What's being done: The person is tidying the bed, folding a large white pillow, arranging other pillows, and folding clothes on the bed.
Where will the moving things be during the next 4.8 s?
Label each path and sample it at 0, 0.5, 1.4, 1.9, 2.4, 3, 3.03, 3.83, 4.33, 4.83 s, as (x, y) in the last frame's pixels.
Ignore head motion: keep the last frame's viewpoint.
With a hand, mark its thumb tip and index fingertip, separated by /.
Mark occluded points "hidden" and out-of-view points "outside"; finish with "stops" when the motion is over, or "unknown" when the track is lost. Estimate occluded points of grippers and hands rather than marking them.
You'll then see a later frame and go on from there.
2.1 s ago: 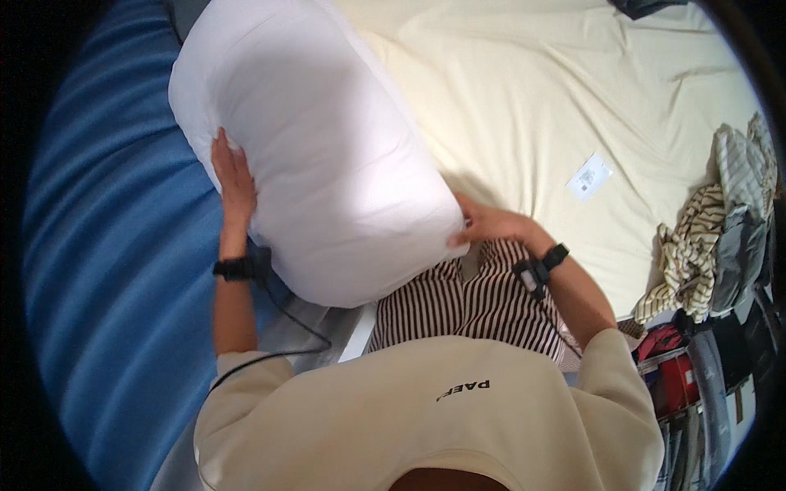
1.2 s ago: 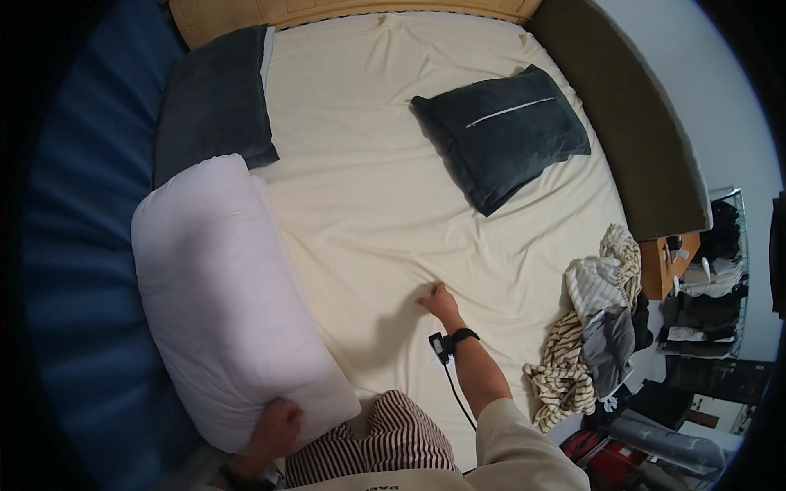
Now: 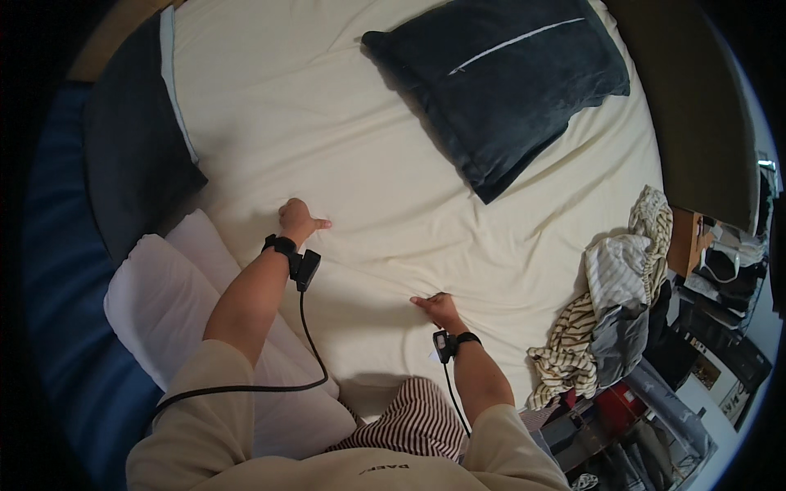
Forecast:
dark gray pillow with white zipper: (497, 88) (497, 88) (329, 11) (107, 170) (133, 151) stops
left hand: (331, 226)/(300, 213) (336, 233)/(302, 215) (343, 227)/(313, 210) (348, 223)/(315, 210) (340, 228)/(308, 211) (326, 235)/(299, 218) (324, 235)/(298, 218) (313, 221)/(291, 209) (283, 229)/(270, 214) (383, 410)/(365, 391)
right hand: (415, 297)/(431, 314) (479, 235)/(470, 238) outside (159, 41)/(186, 2) (469, 194)/(472, 208) (482, 228)/(489, 250) (481, 227)/(488, 250) (483, 224)/(486, 246) (461, 211)/(465, 236) (494, 356)/(490, 353)

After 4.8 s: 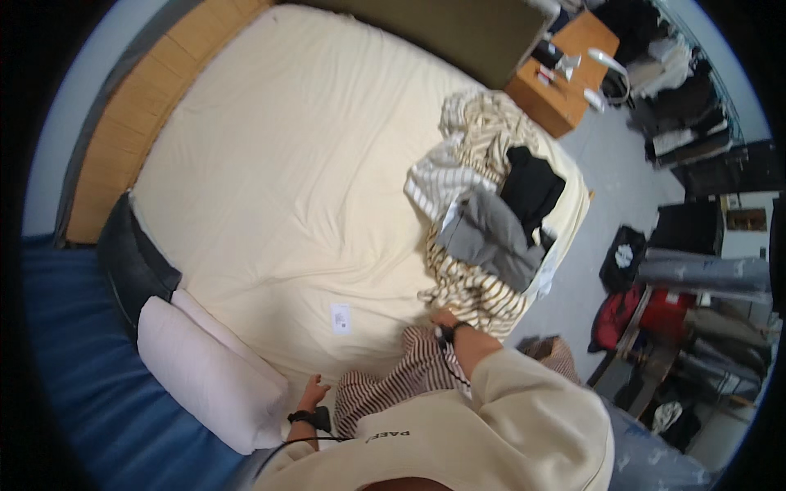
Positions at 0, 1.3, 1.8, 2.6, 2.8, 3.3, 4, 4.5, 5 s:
gray and white cloth: (491, 237) (491, 237) (489, 250) (582, 430) (604, 400) (653, 350) (686, 367) (692, 373) (713, 330)
left hand: (323, 392)/(311, 382) (320, 448)/(316, 443) (371, 452)/(363, 447) (480, 435)/(455, 427) (529, 408)/(524, 394) (620, 356)/(622, 348) (682, 318)/(685, 311) (692, 326)/(701, 315) (697, 279)/(699, 271)
right hand: (420, 319)/(419, 319) (490, 229)/(496, 243) (494, 246)/(502, 251) (599, 357)/(576, 362) (625, 333)/(611, 341) (655, 269)/(649, 249) (686, 331)/(685, 316) (699, 331)/(698, 326) (716, 313)/(713, 308)

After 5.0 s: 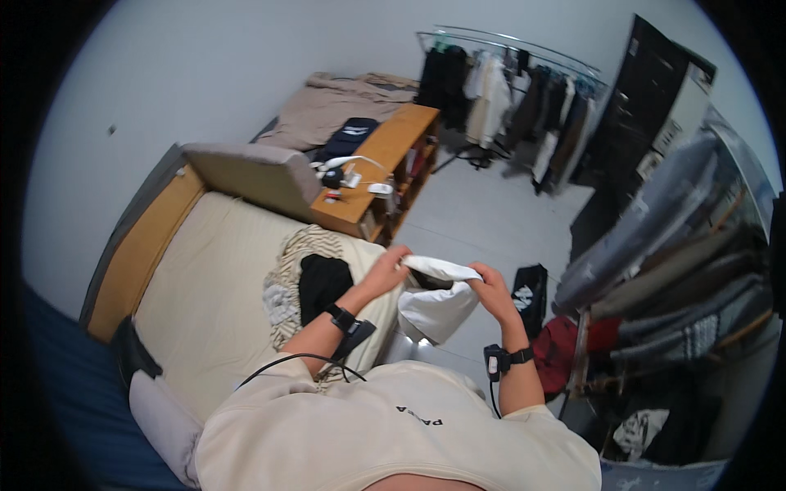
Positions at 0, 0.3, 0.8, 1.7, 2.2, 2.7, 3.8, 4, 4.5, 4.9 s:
gray and white cloth: (437, 298) (488, 283) (503, 239) (509, 154) (521, 124) (503, 125) (444, 91) (450, 82) (443, 58) (428, 50)
left hand: (408, 266)/(409, 257) (452, 226)/(449, 224) (488, 193)/(484, 192) (467, 118)/(469, 118) (481, 92)/(482, 93) (441, 114)/(444, 109) (370, 104)/(367, 102) (390, 111)/(387, 110) (442, 84)/(437, 87) (419, 74)/(408, 71)
right hand: (466, 277)/(461, 276) (509, 273)/(506, 269) (556, 243)/(553, 248) (571, 155)/(566, 157) (559, 149)/(561, 136) (551, 130)/(546, 123) (492, 57)/(489, 57) (470, 50)/(462, 47) (443, 33)/(437, 29) (439, 30)/(433, 22)

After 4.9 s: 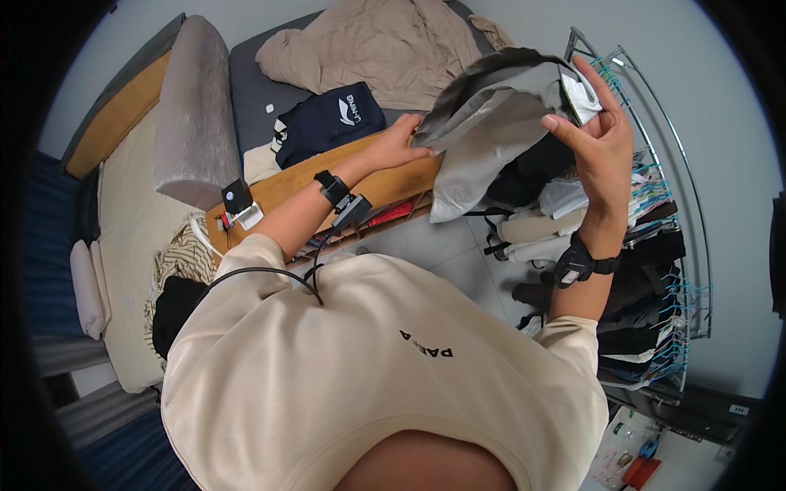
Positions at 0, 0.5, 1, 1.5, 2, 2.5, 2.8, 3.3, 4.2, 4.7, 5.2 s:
gray and white cloth: (494, 123) (442, 74) (412, 51) (429, 50) (430, 32) (415, 104) (409, 133) (415, 131) (434, 135) (423, 157) (405, 180)
left hand: (433, 150)/(427, 117) (338, 22)/(343, 17) outside outside outside (313, 125)/(315, 126) (322, 192)/(324, 193) (325, 190)/(327, 190) (340, 160)/(342, 161) (354, 156)/(356, 156) (364, 203)/(345, 200)
right hand: (552, 119)/(574, 63) (578, 74)/(583, 66) (557, 54)/(562, 53) (539, 54)/(529, 34) (520, 3)/(524, 5) (502, 109)/(510, 95) (491, 137)/(495, 125) (503, 139)/(508, 127) (519, 138)/(526, 126) (483, 145)/(490, 139) (456, 177)/(464, 167)

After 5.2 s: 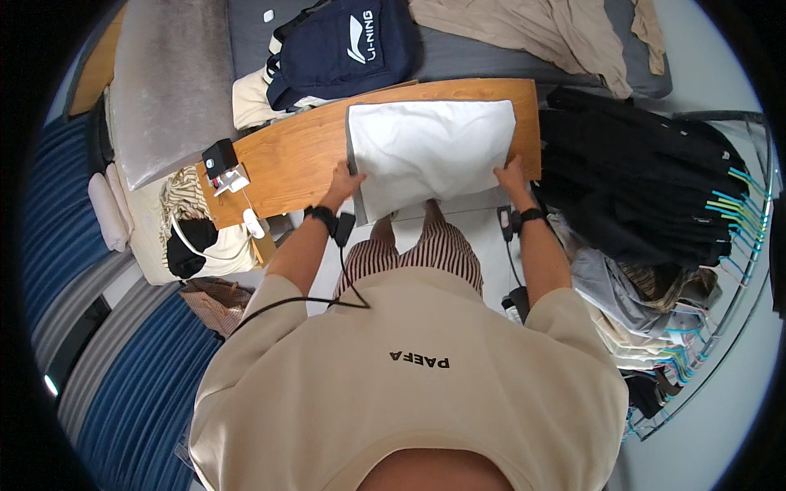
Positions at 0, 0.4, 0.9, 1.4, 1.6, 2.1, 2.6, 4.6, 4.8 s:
gray and white cloth: (430, 153) (429, 153) (422, 162) (418, 166) (414, 166) (403, 173) (408, 153) (372, 155) (372, 155)
left hand: (369, 173)/(350, 159) (376, 192)/(356, 184) (354, 193)/(356, 191) (356, 211)/(354, 205) (348, 204)/(347, 199) (334, 201)/(333, 198) (328, 128)/(323, 131) (331, 203)/(332, 197) (337, 197)/(341, 192)
right hand: (500, 169)/(519, 156) (488, 192)/(502, 185) (486, 193)/(486, 184) (477, 195)/(476, 197) (471, 210)/(475, 216) (475, 217)/(477, 216) (499, 146)/(503, 146) (360, 211)/(358, 194) (422, 189)/(424, 180)

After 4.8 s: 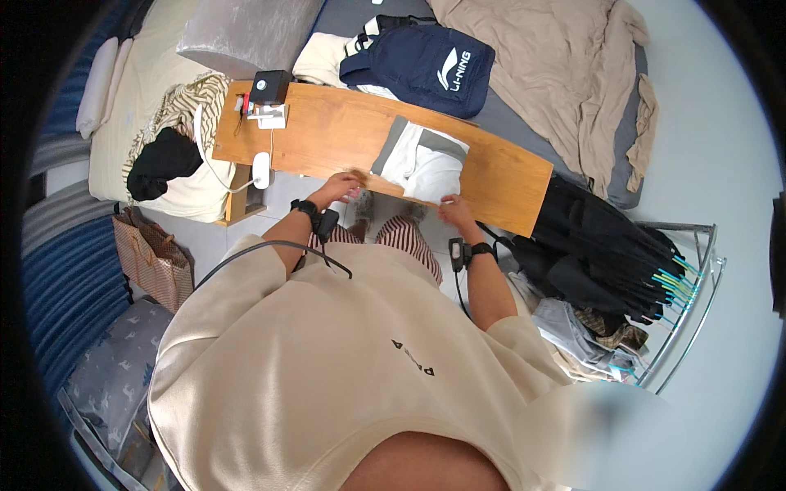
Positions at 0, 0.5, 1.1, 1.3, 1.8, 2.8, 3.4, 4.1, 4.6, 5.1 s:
gray and white cloth: (421, 160) (414, 161) (402, 161) (421, 158) (408, 153) stops
left hand: (359, 184)/(359, 182) (411, 179)/(401, 175) (365, 170)/(356, 167) (381, 176)/(376, 176) (286, 243)/(287, 241) (234, 308)/(235, 303) (191, 296)/(192, 292) (157, 286)/(159, 283) (153, 276)/(155, 273) (131, 258)/(134, 257)
right hand: (437, 207)/(439, 201) (445, 243)/(442, 242) (449, 207)/(448, 210) (454, 210)/(453, 215) (431, 187)/(429, 192) (344, 217)/(348, 213) (260, 188)/(262, 192) (223, 220)/(226, 221) (196, 214)/(200, 215) (166, 162)/(177, 138)

